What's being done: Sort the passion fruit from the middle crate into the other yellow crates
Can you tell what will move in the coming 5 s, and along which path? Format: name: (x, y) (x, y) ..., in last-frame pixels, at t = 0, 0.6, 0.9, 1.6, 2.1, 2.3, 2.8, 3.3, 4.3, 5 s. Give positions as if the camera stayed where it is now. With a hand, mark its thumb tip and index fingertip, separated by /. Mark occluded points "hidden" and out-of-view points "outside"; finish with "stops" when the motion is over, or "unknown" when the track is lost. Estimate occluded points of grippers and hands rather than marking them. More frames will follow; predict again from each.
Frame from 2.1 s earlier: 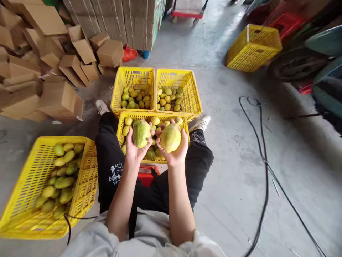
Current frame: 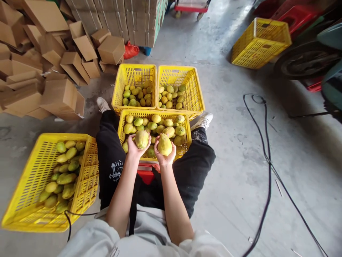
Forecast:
green-yellow ridged fruit: (142, 139) (143, 145) (142, 138) (145, 138) (146, 138) (148, 135) (140, 136) (144, 135) (149, 135) (143, 135)
large pale yellow fruit: (165, 145) (160, 147) (164, 141) (166, 139) (168, 141) (169, 139) (168, 140) (167, 137) (169, 137) (171, 138)
left hand: (137, 134)/(144, 129) (138, 136)/(145, 133) (136, 132)/(142, 126) (139, 133)/(145, 126) (140, 132)/(149, 126) (140, 134)/(147, 124) (135, 129)/(147, 128) (135, 127)/(149, 128) (140, 125)/(152, 124) (135, 126)/(146, 121)
right hand: (170, 142)/(167, 135) (166, 144)/(158, 139) (173, 137)/(166, 132) (173, 135)/(164, 131) (176, 138)/(168, 129) (178, 136)/(170, 126) (178, 134)/(167, 126) (175, 131)/(162, 127) (177, 132)/(164, 128) (180, 131)/(169, 125)

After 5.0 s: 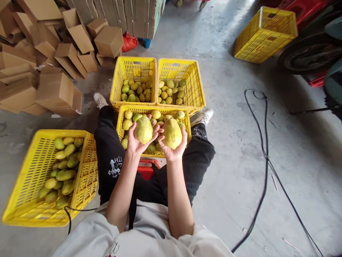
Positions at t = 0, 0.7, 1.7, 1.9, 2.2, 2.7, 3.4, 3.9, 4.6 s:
large pale yellow fruit: (172, 133) (173, 133) (175, 130) (175, 130) (178, 129) (180, 133) (184, 130) (183, 133) (183, 135)
left hand: (135, 121)/(146, 116) (134, 120)/(144, 115) (129, 120)/(140, 113) (132, 121)/(142, 114) (133, 122)/(143, 114) (131, 121)/(142, 116) (136, 120)/(146, 115) (136, 120)/(147, 117) (135, 121)/(144, 114)
right hand: (181, 126)/(170, 120) (183, 126)/(172, 120) (189, 129)/(171, 119) (189, 130)/(175, 119) (189, 130)/(177, 116) (194, 134)/(180, 121) (195, 131)/(188, 120) (196, 132)/(188, 121) (200, 137)/(193, 120)

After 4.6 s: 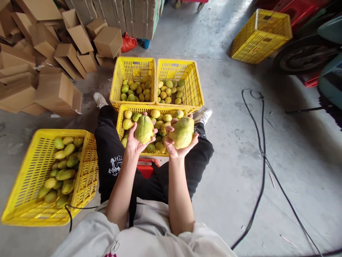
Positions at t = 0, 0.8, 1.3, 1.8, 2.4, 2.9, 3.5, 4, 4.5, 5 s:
large pale yellow fruit: (182, 132) (171, 133) (168, 130) (169, 129) (170, 130) (168, 127) (167, 128) (168, 131) (169, 129) (167, 131)
left hand: (135, 119)/(144, 112) (138, 121)/(148, 120) (135, 124)/(147, 118) (136, 122)/(151, 117) (133, 121)/(144, 117) (135, 123)/(145, 117) (134, 122)/(145, 116) (134, 121)/(145, 116) (133, 123)/(143, 116) (135, 120)/(145, 114)
right hand: (199, 134)/(193, 118) (181, 129)/(173, 115) (179, 131)/(169, 119) (182, 129)/(167, 120) (179, 131)/(173, 116) (179, 127)/(169, 115) (179, 127)/(167, 119) (179, 129)/(167, 119) (179, 125)/(168, 119) (177, 125)/(163, 123)

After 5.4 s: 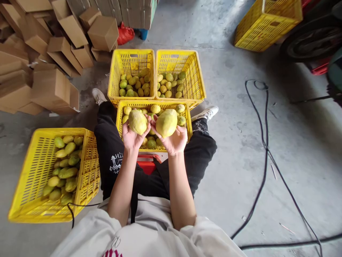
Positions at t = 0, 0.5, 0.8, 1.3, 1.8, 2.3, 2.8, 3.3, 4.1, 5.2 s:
large pale yellow fruit: (166, 123) (163, 126) (161, 124) (163, 124) (164, 125) (167, 124) (168, 127) (169, 124) (171, 123) (176, 128)
left hand: (128, 118)/(136, 108) (131, 117)/(139, 110) (128, 117)/(136, 109) (132, 119)/(138, 110) (127, 117)/(136, 110) (130, 119)/(137, 109) (130, 117)/(144, 113) (129, 117)/(138, 110) (131, 119)/(144, 111) (130, 119)/(143, 115)
right hand: (178, 122)/(167, 114) (169, 121)/(161, 120) (170, 124)/(164, 115) (173, 121)/(161, 114) (174, 119)/(161, 117) (177, 122)/(166, 113) (178, 122)/(166, 116) (181, 122)/(169, 115) (183, 121)/(171, 114) (187, 121)/(179, 114)

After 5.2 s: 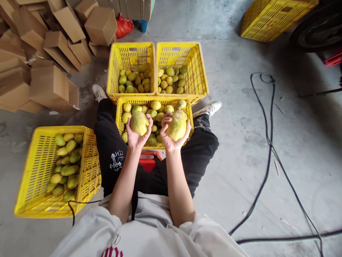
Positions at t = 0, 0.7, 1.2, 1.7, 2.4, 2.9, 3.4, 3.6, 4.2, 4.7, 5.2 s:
green-yellow ridged fruit: (139, 123) (136, 125) (137, 126) (141, 130) (138, 127) (139, 125) (135, 126) (139, 125) (137, 126) (143, 122) (138, 129)
large pale yellow fruit: (176, 125) (181, 127) (169, 127) (172, 128) (181, 124) (175, 121) (176, 124) (172, 123) (177, 127) (172, 124) (169, 127)
right hand: (188, 118)/(180, 110) (189, 121)/(186, 112) (177, 121)/(173, 110) (181, 120)/(175, 114) (195, 118)/(189, 106) (185, 117)/(175, 108) (187, 116)/(177, 108) (182, 114)/(173, 109) (190, 116)/(184, 112) (183, 116)/(176, 110) (173, 116)/(166, 115)

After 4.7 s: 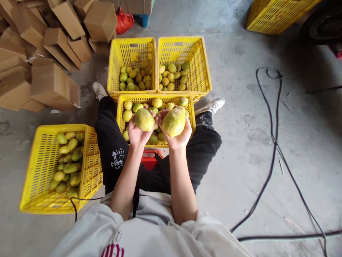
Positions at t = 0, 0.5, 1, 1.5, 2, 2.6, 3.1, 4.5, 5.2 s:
green-yellow ridged fruit: (144, 120) (139, 127) (142, 121) (144, 126) (143, 118) (140, 125) (139, 124) (142, 124) (144, 124)
left hand: (134, 113)/(144, 106) (133, 115)/(140, 114) (135, 115)/(142, 108) (135, 114)/(145, 114) (133, 114)/(143, 109) (133, 115)/(143, 114) (130, 114)/(139, 111) (135, 114)/(144, 112) (138, 115)/(147, 111)
right hand: (184, 113)/(178, 108) (174, 114)/(167, 112) (178, 114)/(169, 110) (182, 112)/(171, 111) (182, 111)/(172, 109) (180, 114)/(171, 115) (189, 114)/(178, 112) (179, 114)/(171, 112) (182, 113)/(172, 111)

